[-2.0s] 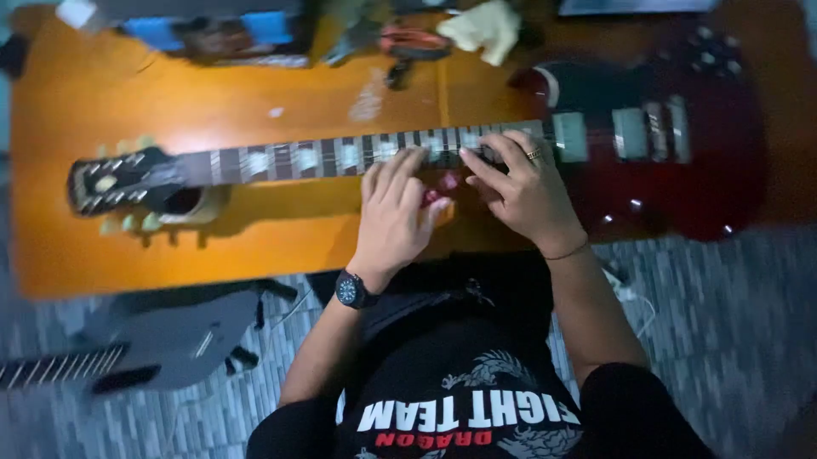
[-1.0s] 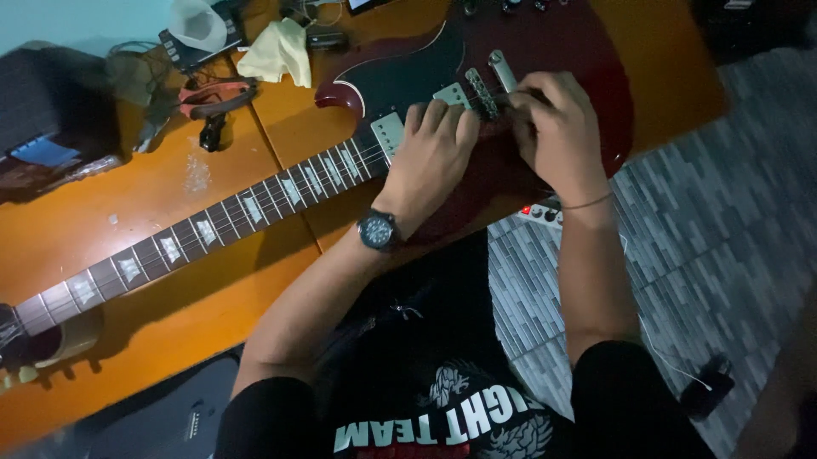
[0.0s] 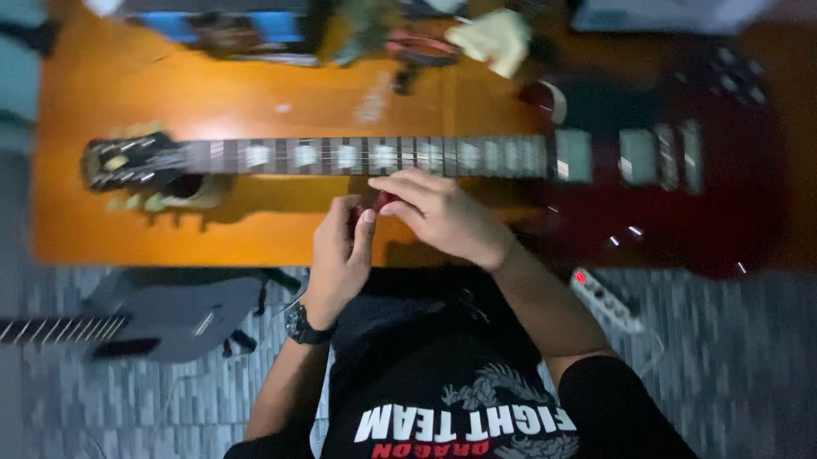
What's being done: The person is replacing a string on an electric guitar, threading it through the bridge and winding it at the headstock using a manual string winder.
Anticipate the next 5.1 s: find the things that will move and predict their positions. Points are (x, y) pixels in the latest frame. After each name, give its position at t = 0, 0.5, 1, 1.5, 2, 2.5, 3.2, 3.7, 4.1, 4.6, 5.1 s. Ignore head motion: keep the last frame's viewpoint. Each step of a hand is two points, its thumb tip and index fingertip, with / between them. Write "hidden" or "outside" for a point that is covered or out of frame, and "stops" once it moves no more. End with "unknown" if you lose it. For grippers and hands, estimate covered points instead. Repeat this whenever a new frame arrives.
red plastic string winder: (374, 204) (141, 233) (134, 214) (146, 206) (131, 214) (151, 208) (150, 211) (125, 219) (152, 209) (120, 248) (383, 170)
left hand: (369, 213)/(368, 205) (133, 237)/(131, 232) (139, 211)/(126, 206) (169, 221)/(165, 226) (125, 222)/(120, 224) (170, 235)/(166, 225) (172, 224)/(163, 230) (129, 223)/(129, 230) (171, 222)/(164, 228) (135, 255)/(144, 256) (378, 189)/(367, 182)
right hand: (381, 203)/(367, 182) (179, 228)/(163, 216) (170, 206)/(155, 195) (162, 186)/(151, 164) (191, 177)/(161, 172) (246, 164)/(236, 161) (238, 171)/(225, 166) (238, 173)/(230, 166) (234, 171)/(230, 165) (268, 159)/(276, 157) (434, 163)/(442, 162)

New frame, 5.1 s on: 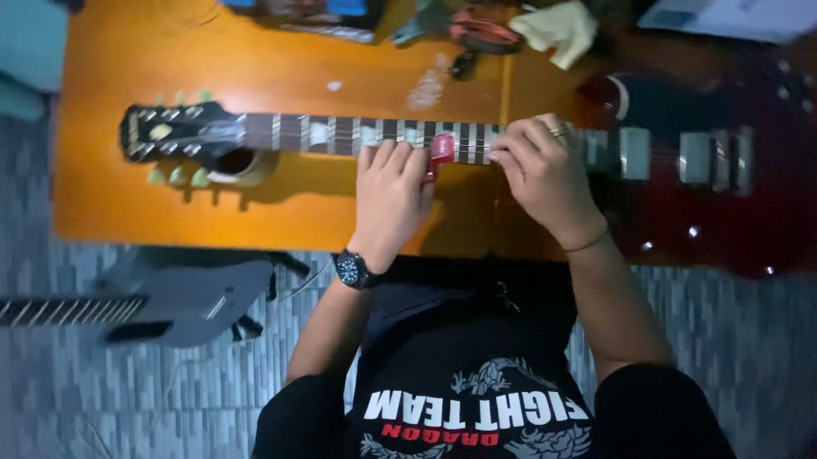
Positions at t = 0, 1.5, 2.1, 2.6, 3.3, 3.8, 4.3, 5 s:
red plastic string winder: (438, 156) hidden hidden hidden (237, 186) (177, 204) (175, 183) (195, 178)
left hand: (430, 176)/(422, 167) (716, 152)/(704, 160) (701, 156)/(704, 147) (686, 161)/(679, 154) (240, 202)/(225, 194) (184, 196)/(173, 198) (165, 187)/(164, 191) (213, 194)/(207, 202)
right hand: (492, 151)/(499, 150) (732, 167)/(747, 155) (735, 183)/(739, 165) (723, 186)/(729, 170) (429, 174)/(421, 149) (314, 165)/(290, 138) (317, 166)/(292, 139) (231, 187)/(208, 150)

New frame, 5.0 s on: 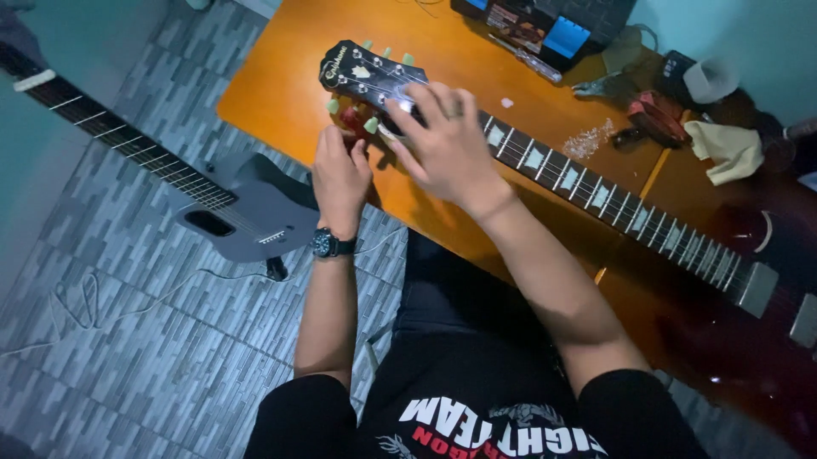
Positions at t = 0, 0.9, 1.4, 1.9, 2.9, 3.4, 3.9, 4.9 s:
left hand: (358, 141)/(350, 145) (331, 123)/(326, 125) (335, 130)/(332, 136) (364, 145)/(361, 144) (337, 135)/(336, 133) (330, 117)/(325, 119) (344, 121)/(345, 124) (328, 111)/(328, 114)
right hand: (389, 143)/(392, 104) (382, 120)/(375, 94) (371, 106)/(371, 91) (380, 79)/(368, 79) (374, 74)/(374, 78) stops

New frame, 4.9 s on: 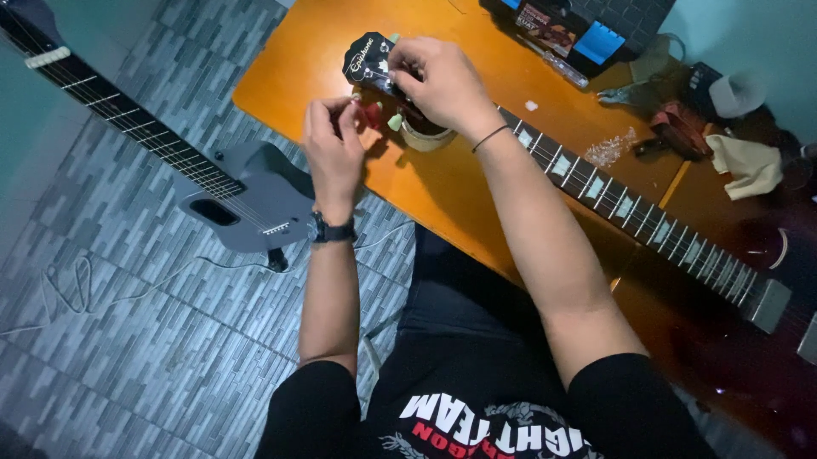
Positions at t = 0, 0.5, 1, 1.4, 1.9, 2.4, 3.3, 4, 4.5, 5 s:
red plastic string winder: (365, 115) (367, 113) (377, 120) (368, 126) (369, 112) (377, 123) (372, 127) (374, 128) (522, 191) (619, 126)
left hand: (351, 107)/(350, 109) (362, 112)/(365, 113) (382, 147)/(383, 147) (346, 121)/(345, 121) (362, 111)/(364, 114) (375, 143)/(373, 147) (355, 125)/(354, 128) (377, 150)/(377, 148) (511, 215)/(516, 198) (551, 194)/(556, 169)
right hand: (396, 74)/(395, 73) (392, 72)/(394, 76) (394, 69)/(396, 74) (396, 70)/(398, 74) (395, 70)/(396, 73) (393, 70)/(396, 73) (522, 139)/(504, 107) (519, 142)/(506, 108) (526, 187)/(526, 160) (649, 104)/(635, 106)

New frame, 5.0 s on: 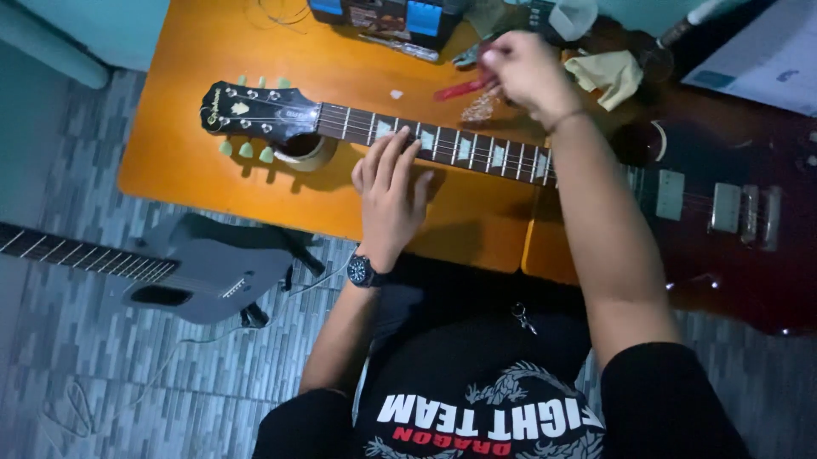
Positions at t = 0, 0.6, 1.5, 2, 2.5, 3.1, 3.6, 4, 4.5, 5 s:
red plastic string winder: (470, 84) (463, 111) stops
coiled guitar string: hidden hidden (535, 111) (603, 229) (634, 244) (626, 256) (639, 258) (634, 258) (623, 241) (617, 251)
left hand: (426, 169)/(419, 145) (427, 179)/(422, 144) (477, 150)/(478, 129) (598, 211)/(601, 210) (623, 225)/(629, 225) (617, 233)/(628, 233) (632, 233)/(644, 239) (624, 233)/(626, 243) (620, 227)/(620, 207) (612, 252)/(619, 243)
right hand: (487, 56)/(481, 61) (481, 30)/(482, 17) (566, 87)/(556, 96) (630, 217)/(619, 201) (657, 231)/(650, 221) (656, 234)/(639, 226) (666, 235)/(653, 222) (668, 233)/(653, 223) (661, 222)/(642, 211) (641, 227)/(627, 222)

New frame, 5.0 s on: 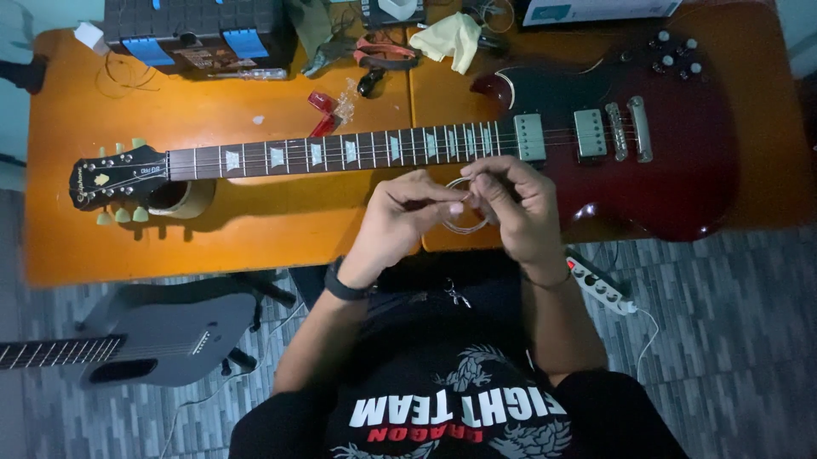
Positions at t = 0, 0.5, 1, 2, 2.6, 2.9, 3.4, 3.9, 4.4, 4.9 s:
coiled guitar string: (466, 205) (454, 182) (464, 192) (444, 188) (444, 181) (436, 190) (445, 206) (436, 193) (451, 187) (470, 193)
left hand: (460, 207)/(463, 197) (446, 184)/(420, 168) (433, 202)/(450, 200) (432, 184)/(421, 167) (407, 177)/(411, 152) (412, 175)/(429, 176) (444, 181)/(452, 191) (431, 165)/(443, 168) (427, 186)/(433, 177) (395, 163)/(426, 146)
right hand: (481, 175)/(469, 175) (479, 171)/(469, 159) (485, 169)/(475, 167) (474, 172)/(467, 167) (476, 165)/(479, 164) (469, 174)/(467, 176) (449, 211)/(455, 214) (459, 190)/(437, 183) (491, 175)/(476, 175) (536, 158)/(519, 151)

